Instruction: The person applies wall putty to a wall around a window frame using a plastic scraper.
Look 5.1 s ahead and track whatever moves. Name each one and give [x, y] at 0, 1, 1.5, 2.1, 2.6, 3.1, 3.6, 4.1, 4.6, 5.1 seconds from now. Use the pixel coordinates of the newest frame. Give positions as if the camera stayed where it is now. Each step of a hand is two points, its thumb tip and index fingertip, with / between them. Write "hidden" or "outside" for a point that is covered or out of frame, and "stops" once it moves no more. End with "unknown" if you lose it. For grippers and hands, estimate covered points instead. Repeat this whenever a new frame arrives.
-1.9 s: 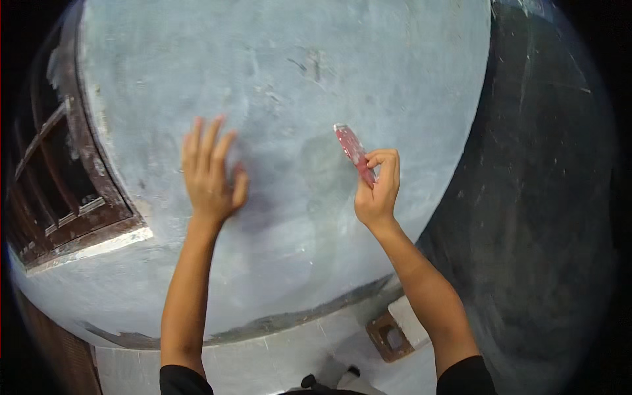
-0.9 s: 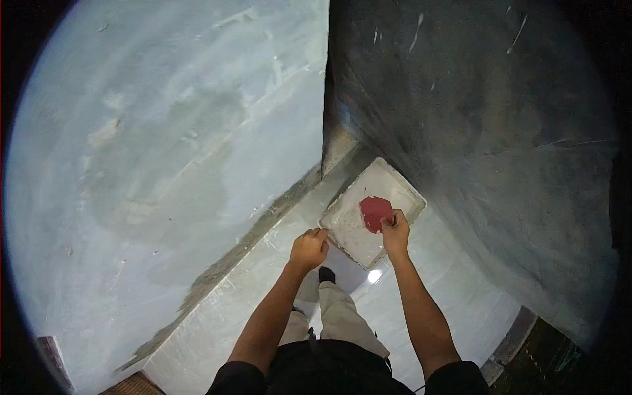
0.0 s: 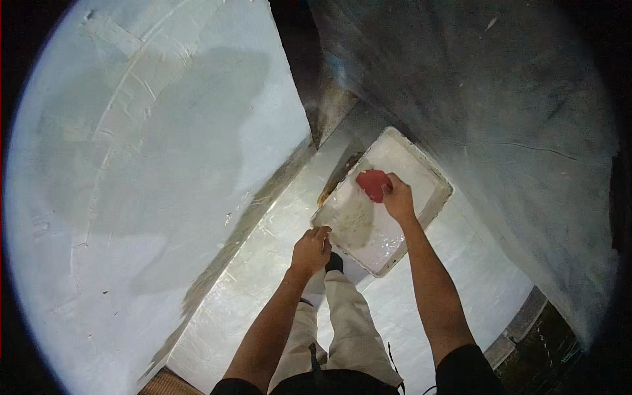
red plastic scraper: [374, 186] [388, 180] [387, 196] [397, 206] [410, 208] [427, 207] hidden hidden hidden hidden
left hand: [325, 241]/[327, 230] [329, 243]/[331, 232] [334, 245]/[336, 234] [333, 249]/[337, 236] [327, 235]/[331, 220] [295, 248]/[299, 229] unknown
right hand: [384, 185]/[384, 177] [397, 179]/[397, 172] [395, 191]/[393, 183] [406, 203]/[402, 197] [420, 210]/[417, 202] [441, 215]/[438, 199] unknown

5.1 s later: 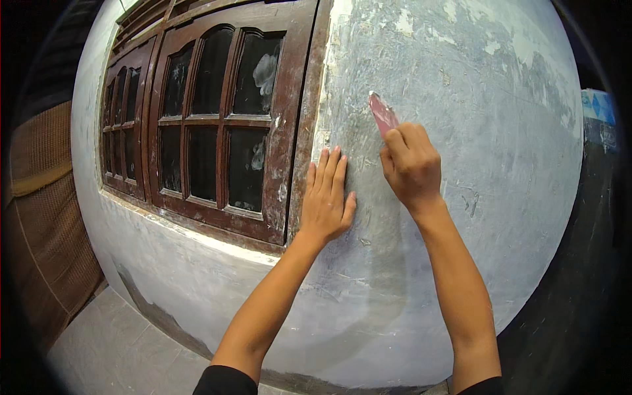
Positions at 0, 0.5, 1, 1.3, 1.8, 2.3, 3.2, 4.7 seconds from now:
red plastic scraper: [385, 119] [371, 101] [363, 74] [367, 87] [370, 113] [390, 61] [383, 60] [403, 73]
right hand: [388, 143]/[391, 142] [363, 127]/[366, 131] [358, 96]/[360, 99] [357, 114]/[361, 115] [360, 144]/[361, 141] [402, 55]/[394, 37] [393, 47]/[387, 31] [409, 100]/[405, 97]

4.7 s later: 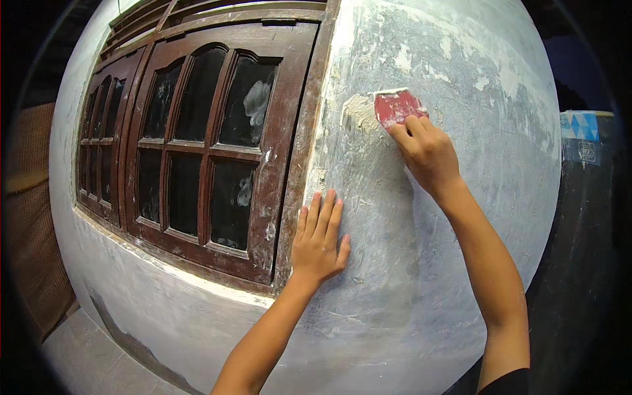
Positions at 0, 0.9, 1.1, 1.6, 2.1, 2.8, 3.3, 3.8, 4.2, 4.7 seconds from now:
red plastic scraper: [400, 112] [402, 130] [405, 135] [433, 117] [408, 105] [419, 102] [419, 93] [399, 133] [395, 133] [396, 149]
right hand: [404, 139]/[401, 136] [400, 155]/[394, 148] [403, 161]/[396, 153] [444, 122]/[443, 119] [418, 92]/[415, 88] [423, 89]/[419, 81] [428, 92]/[431, 84] [388, 160]/[388, 160] [386, 158]/[385, 154] [390, 174]/[387, 170]

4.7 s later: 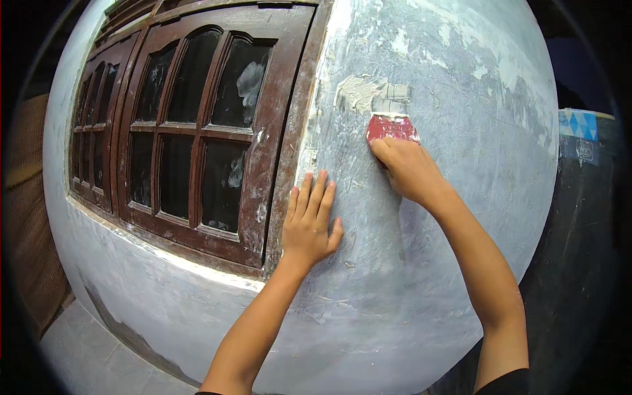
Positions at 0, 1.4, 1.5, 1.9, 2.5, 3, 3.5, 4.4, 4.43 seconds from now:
red plastic scraper: [392, 132] [469, 307] [456, 311] [435, 343] [432, 381] [426, 374] [423, 376] [433, 359] [434, 355]
left hand: [336, 220]/[332, 182] [418, 335]/[426, 328] [414, 335]/[421, 329] [397, 350]/[405, 343] [383, 372]/[391, 366] [381, 374]/[389, 369] [377, 378]/[384, 373] [390, 353]/[398, 344] [392, 349]/[400, 340]
right hand: [386, 158]/[383, 153] [475, 307]/[478, 309] [462, 312]/[465, 315] [439, 341]/[445, 342] [435, 380]/[439, 379] [430, 371]/[432, 371] [427, 373]/[430, 373] [440, 356]/[438, 355] [442, 352]/[440, 352]

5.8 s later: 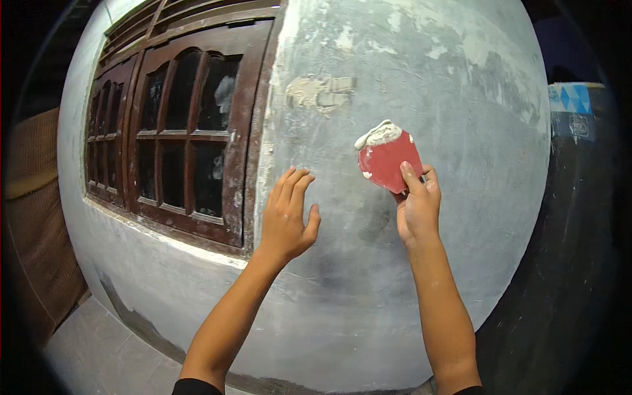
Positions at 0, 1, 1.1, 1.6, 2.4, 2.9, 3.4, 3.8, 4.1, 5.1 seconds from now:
red plastic scraper: [390, 158] [340, 112] [338, 111] [341, 124] [371, 68] [369, 72] [354, 76] [374, 70] [378, 68] [389, 68]
left hand: [311, 207]/[312, 178] [311, 166]/[302, 130] [310, 166]/[300, 130] [309, 168]/[301, 133] stops
right hand: [407, 162]/[408, 166] [331, 136]/[331, 136] [328, 138]/[328, 137] [343, 146]/[337, 141] [373, 57]/[374, 43] [371, 63]/[370, 49] [361, 62]/[362, 47] [373, 57]/[374, 45] [376, 57]/[376, 45] [399, 59]/[402, 51]

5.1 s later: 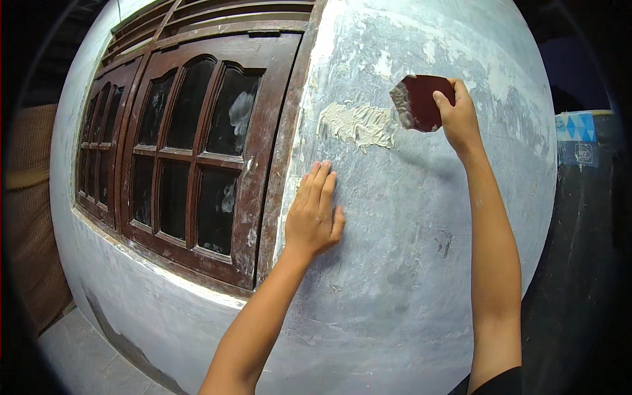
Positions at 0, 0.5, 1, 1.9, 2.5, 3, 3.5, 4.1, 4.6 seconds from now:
red plastic scraper: [423, 103] [357, 149] [338, 156] [336, 174] [354, 123] [368, 105] [376, 119] [389, 108] [391, 113]
right hand: [434, 94]/[436, 85] [367, 171]/[369, 169] [323, 189]/[324, 186] [353, 195]/[348, 187] [363, 107]/[356, 95] [369, 89]/[362, 76] [385, 97]/[376, 85] [397, 89]/[391, 77] [403, 93]/[397, 82]

